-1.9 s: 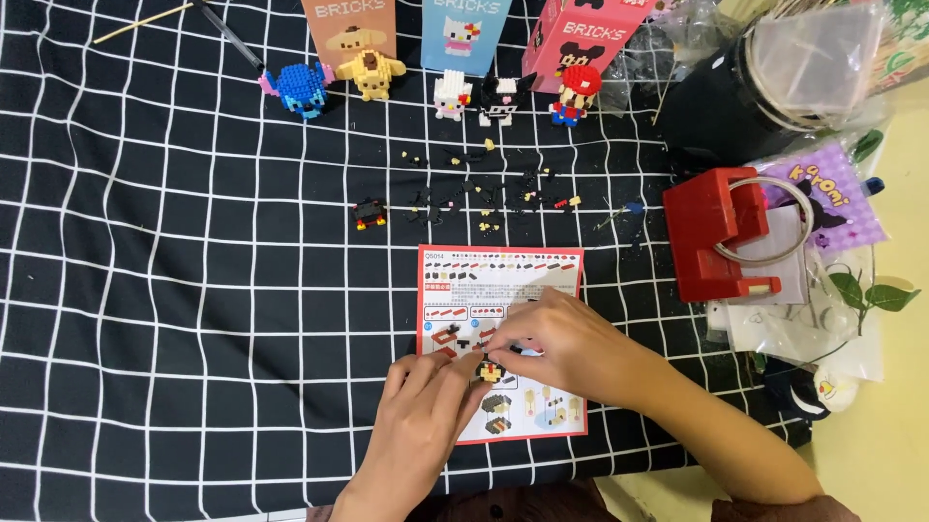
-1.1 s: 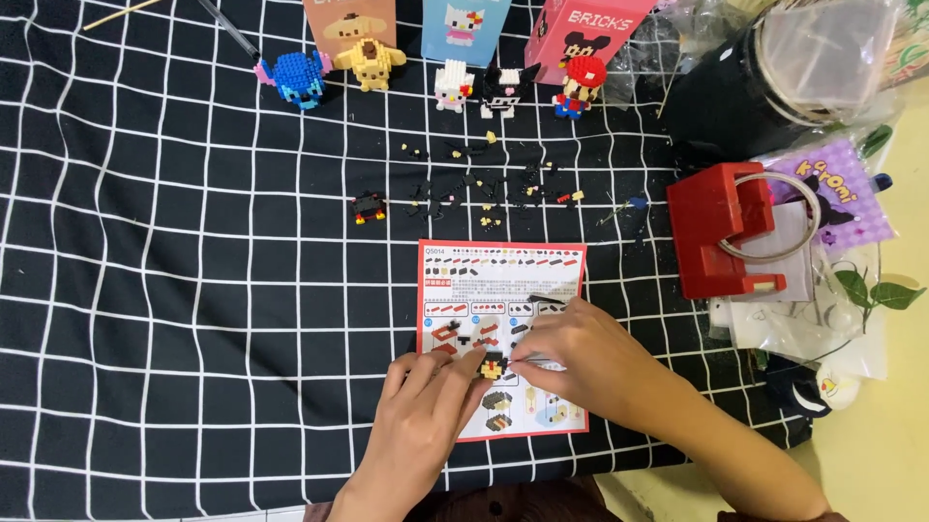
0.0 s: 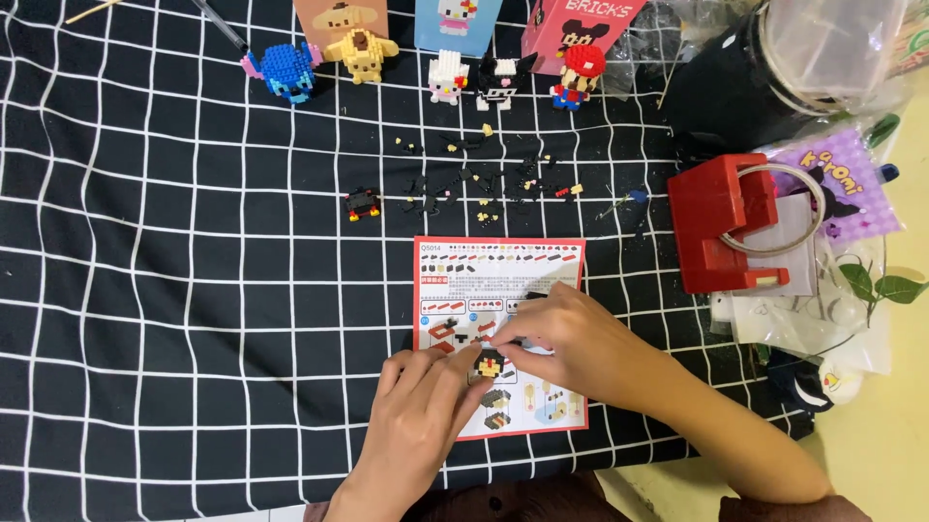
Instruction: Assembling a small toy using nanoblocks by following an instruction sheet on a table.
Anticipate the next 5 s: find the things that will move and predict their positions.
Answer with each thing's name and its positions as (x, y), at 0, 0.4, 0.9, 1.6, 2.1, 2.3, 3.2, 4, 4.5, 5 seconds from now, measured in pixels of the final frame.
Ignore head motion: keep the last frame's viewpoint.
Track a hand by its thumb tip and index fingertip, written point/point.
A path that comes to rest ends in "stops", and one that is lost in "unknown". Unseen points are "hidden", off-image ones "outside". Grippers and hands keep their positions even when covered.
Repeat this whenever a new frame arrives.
short black nanoblock plate: hidden hidden hidden (484, 332) (487, 330) (491, 328) (483, 350) stops
left hand: (487, 382)/(479, 349) (486, 383)/(475, 351) (510, 441)/(502, 420) (521, 439)/(504, 384) (517, 438)/(505, 378) (516, 438)/(505, 378) (514, 439)/(503, 376) (510, 436)/(502, 377) stops
right hand: (498, 353)/(498, 356) (533, 313)/(486, 313) (523, 322)/(490, 311) (490, 339)/(471, 344) (488, 330)/(481, 340) (497, 336)/(495, 334) (493, 353)/(474, 348) (498, 351)/(481, 351) stops

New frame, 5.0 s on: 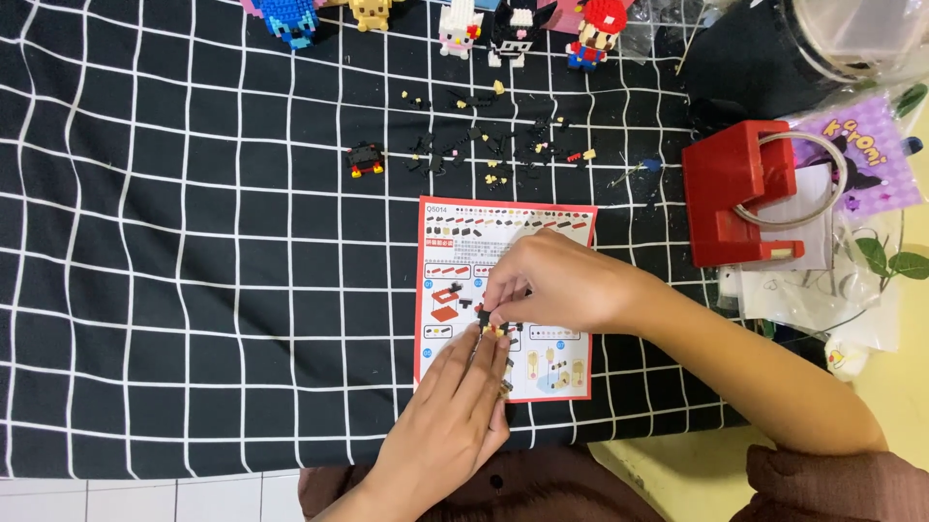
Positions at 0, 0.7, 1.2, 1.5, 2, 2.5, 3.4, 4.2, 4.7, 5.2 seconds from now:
left hand: (508, 397)/(508, 340) (506, 396)/(507, 341) (503, 394)/(506, 338) (501, 396)/(506, 338) (501, 395)/(508, 339) (502, 389)/(515, 343) (459, 312)/(467, 286) (473, 401)/(492, 374) (467, 410)/(490, 371) (470, 420)/(489, 372)
right hand: (496, 317)/(489, 316) (496, 317)/(493, 316) (498, 317)/(493, 319) (496, 316)/(495, 318) (492, 313)/(489, 319) (542, 320)/(532, 313) (528, 333)/(519, 325) (535, 334)/(530, 328) (537, 337)/(536, 332) (536, 339)/(538, 334)

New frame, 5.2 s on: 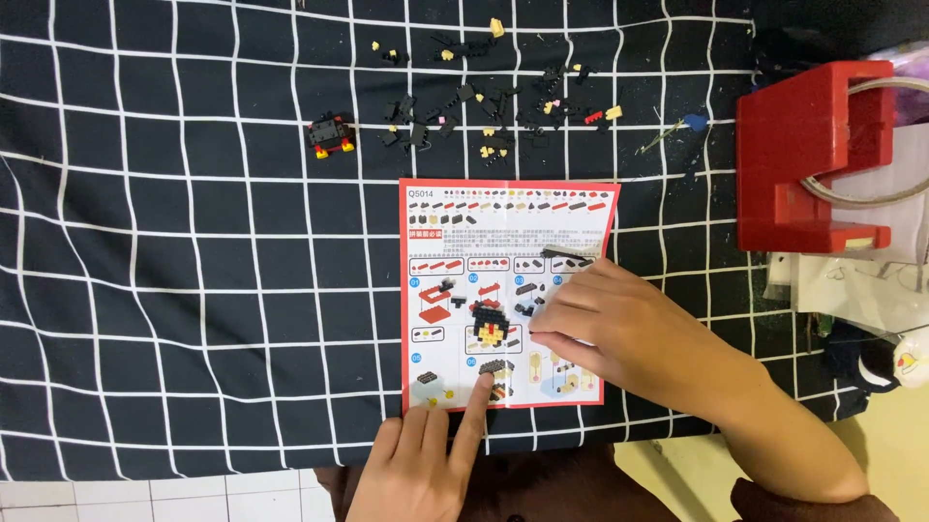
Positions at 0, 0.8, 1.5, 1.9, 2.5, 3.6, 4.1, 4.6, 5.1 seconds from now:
left hand: (466, 425)/(485, 378) (462, 429)/(487, 379) (478, 427)/(490, 381) (474, 439)/(496, 389) (503, 382)/(495, 339) (442, 346)/(475, 328) stops
right hand: (538, 345)/(541, 339) (538, 347)/(542, 340) (540, 346)/(555, 339) (540, 347)/(555, 340) (505, 315)/(478, 314) (501, 297)/(505, 328) (505, 294)/(518, 321) (491, 301)/(506, 329) (498, 312)/(486, 317)

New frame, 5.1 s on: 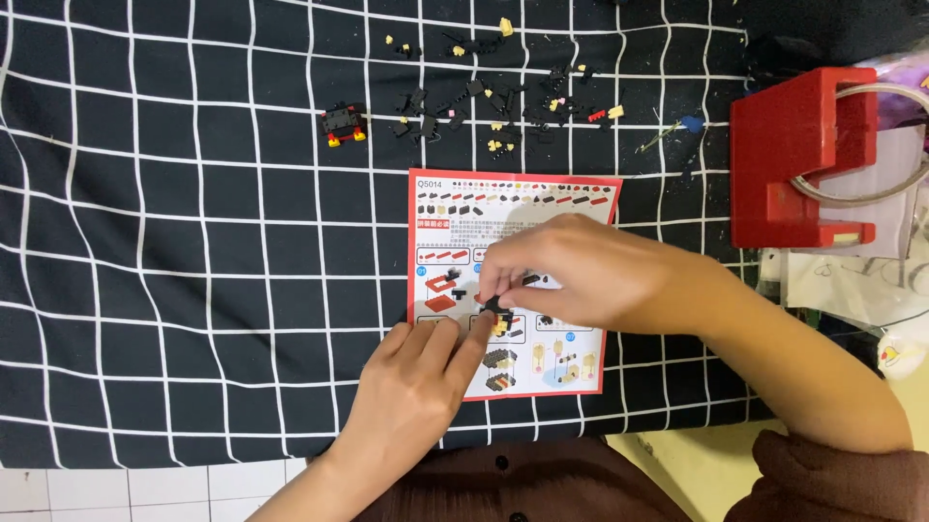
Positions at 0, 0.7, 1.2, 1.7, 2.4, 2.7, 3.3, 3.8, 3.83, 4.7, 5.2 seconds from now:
short black nanoblock plate: (493, 303) (516, 287) (519, 284) (512, 284) stops
left hand: (454, 336)/(484, 315) (451, 334)/(484, 312) (491, 339)/(481, 299) (490, 335)/(482, 300) (490, 332)/(482, 301) (491, 333)/(481, 300) (462, 356)/(457, 330) (465, 369)/(465, 344) (465, 370)/(466, 343) (479, 339)/(471, 304) (483, 335)/(473, 309)
right hand: (506, 299)/(493, 305) (518, 299)/(506, 295) (525, 303)/(523, 293) (525, 317)/(521, 309) (518, 309)/(513, 304) (517, 306)/(513, 304) (525, 293)/(523, 294) (524, 300)/(518, 289) (523, 302)/(519, 292) stops

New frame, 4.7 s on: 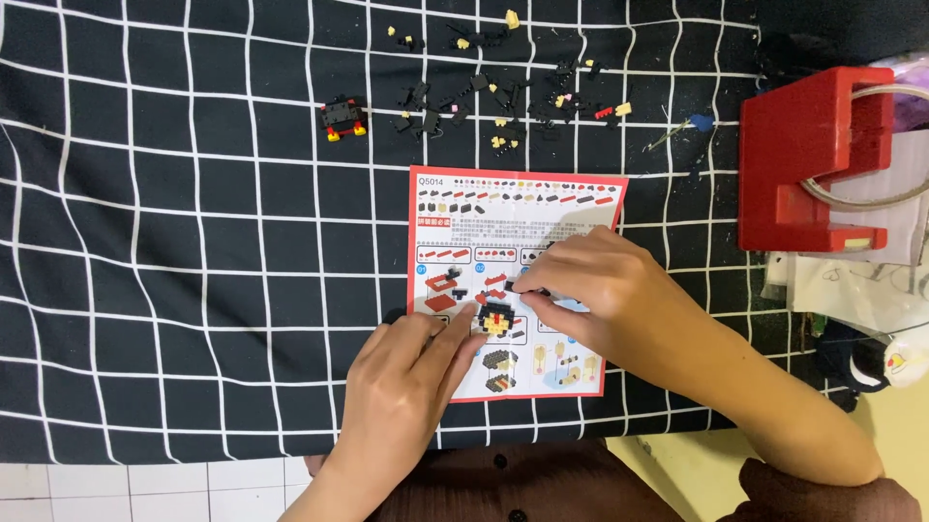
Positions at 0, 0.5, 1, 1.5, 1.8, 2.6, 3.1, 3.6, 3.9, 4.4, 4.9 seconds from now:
left hand: (479, 341)/(471, 306) (483, 337)/(473, 311) (485, 335)/(477, 312) (487, 339)/(477, 313) (431, 317)/(426, 297) (439, 315)/(469, 309) (447, 314)/(473, 307) (452, 314)/(475, 304) (454, 309)/(473, 305) (474, 323)/(471, 335) (467, 321)/(466, 330)
right hand: (523, 302)/(527, 301) (523, 301)/(524, 300) (522, 303)/(524, 303) (520, 304)/(521, 301) (543, 293)/(540, 287) (511, 343)/(509, 324) (508, 338)/(509, 320) (501, 337)/(508, 323) (498, 333)/(507, 326) (499, 330)/(516, 332) (513, 325)/(509, 332)

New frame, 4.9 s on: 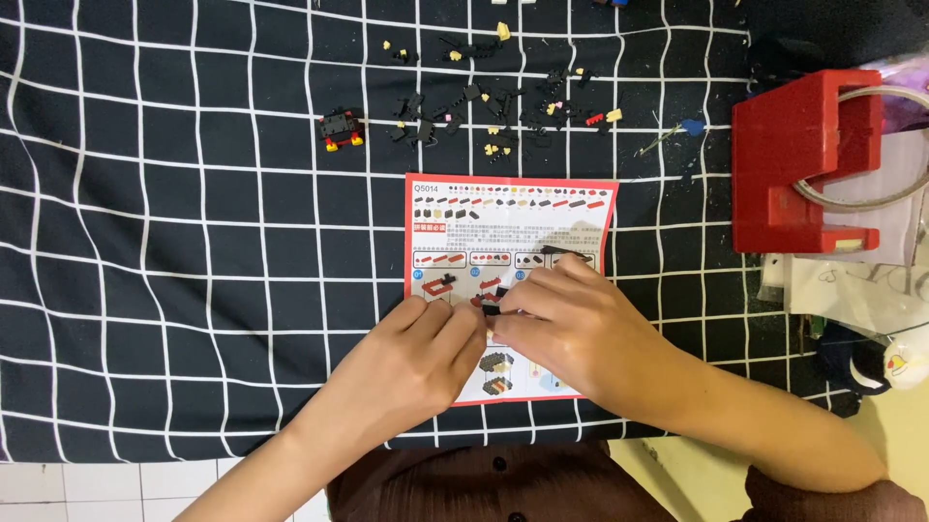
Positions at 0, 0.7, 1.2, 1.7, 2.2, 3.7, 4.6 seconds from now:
left hand: (463, 323)/(462, 332) (462, 328)/(463, 328) (441, 333)/(467, 316) (498, 358)/(474, 301) (497, 350)/(478, 309) (493, 347)/(491, 293) (491, 343)/(498, 302)
right hand: (507, 326)/(503, 333) (506, 336)/(496, 329) (519, 341)/(513, 323) (544, 325)/(547, 315) (509, 345)/(506, 308) stops

